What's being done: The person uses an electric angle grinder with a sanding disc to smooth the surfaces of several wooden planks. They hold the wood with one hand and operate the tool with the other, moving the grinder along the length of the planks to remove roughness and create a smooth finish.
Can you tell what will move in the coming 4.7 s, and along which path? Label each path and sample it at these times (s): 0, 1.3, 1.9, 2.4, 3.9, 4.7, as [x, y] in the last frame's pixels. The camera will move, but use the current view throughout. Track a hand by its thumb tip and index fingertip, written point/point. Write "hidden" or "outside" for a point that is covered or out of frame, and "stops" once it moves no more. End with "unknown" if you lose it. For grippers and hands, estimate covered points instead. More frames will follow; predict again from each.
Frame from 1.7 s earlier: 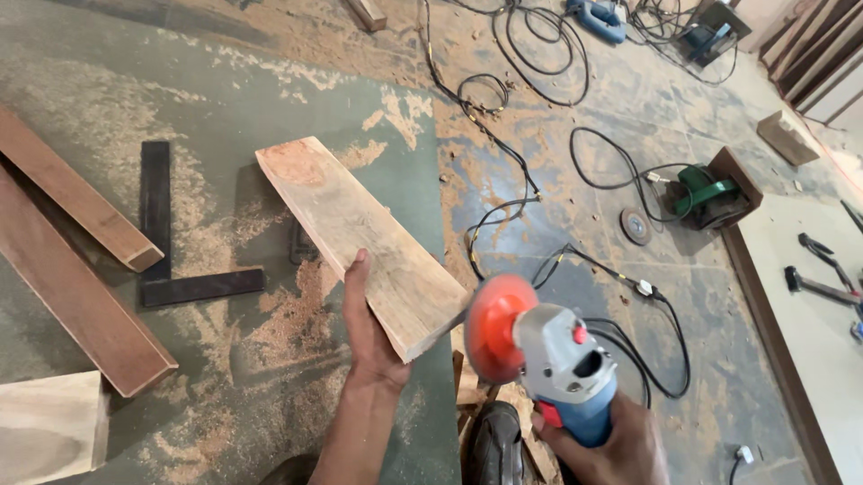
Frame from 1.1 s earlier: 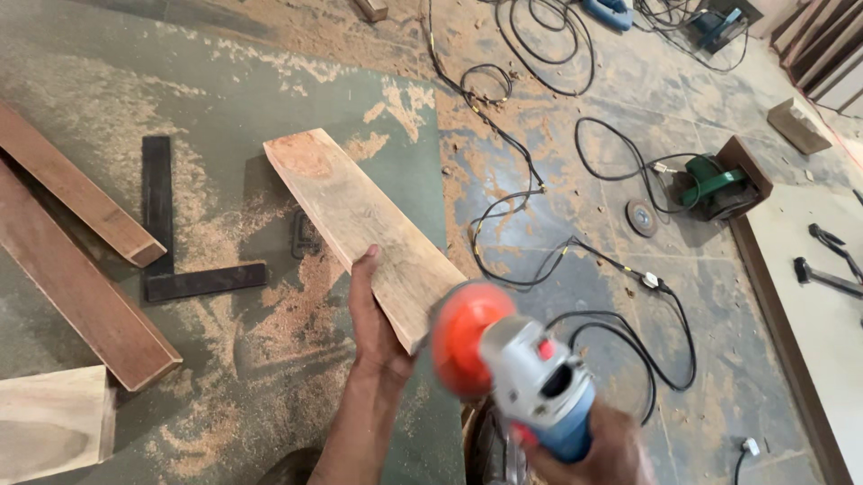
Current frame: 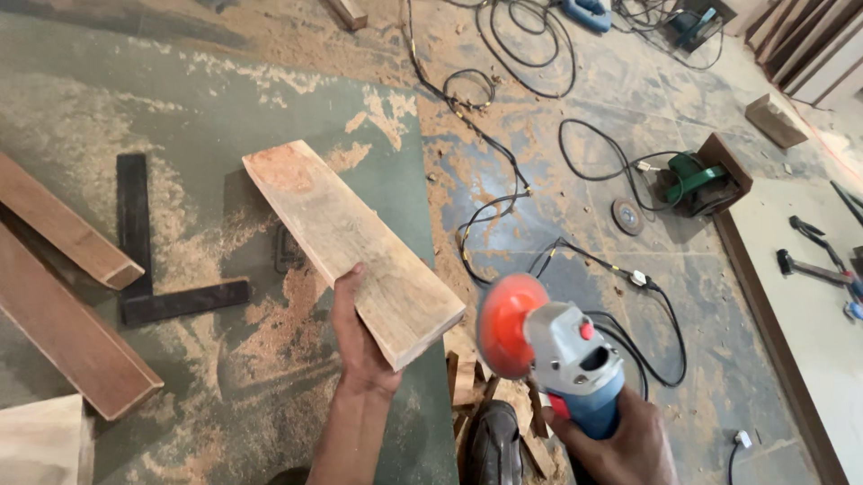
light wooden plank: [352, 251] [358, 252] [386, 238] [387, 240] [379, 235] [423, 203]
blue angle grinder with orange disc: [562, 354] [597, 349] [580, 369] [528, 386] [558, 380] [603, 349]
left hand: [358, 268]/[385, 246] [360, 273]/[383, 258] [378, 285]/[415, 291] [380, 291]/[416, 282] [401, 296]/[396, 283] [478, 249]/[503, 250]
right hand: [545, 416]/[570, 386] [574, 405]/[595, 383] [559, 426]/[581, 397] [523, 454]/[554, 381] [542, 436]/[576, 389] [617, 405]/[657, 359]

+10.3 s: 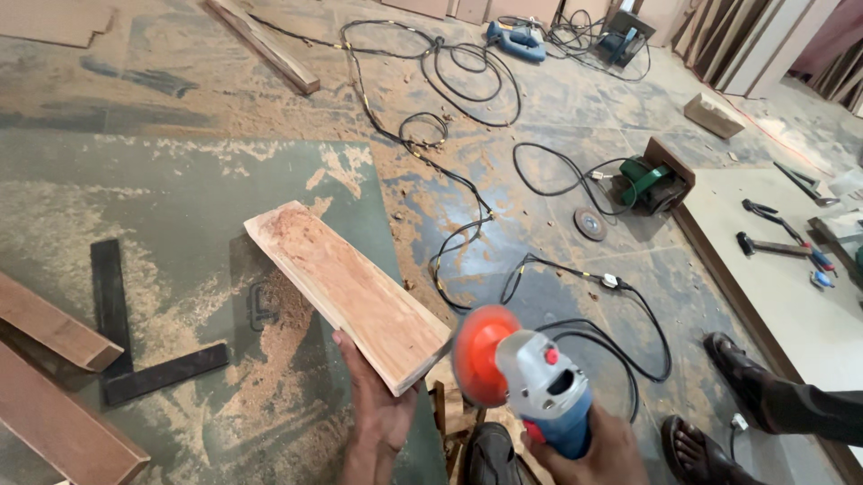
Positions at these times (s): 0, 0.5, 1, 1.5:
blue angle grinder with orange disc: [535, 376] [477, 422] [536, 379] [474, 425]
right hand: [525, 437]/[547, 391] [500, 470]/[512, 405] [527, 435]/[548, 388] [503, 466]/[515, 393]

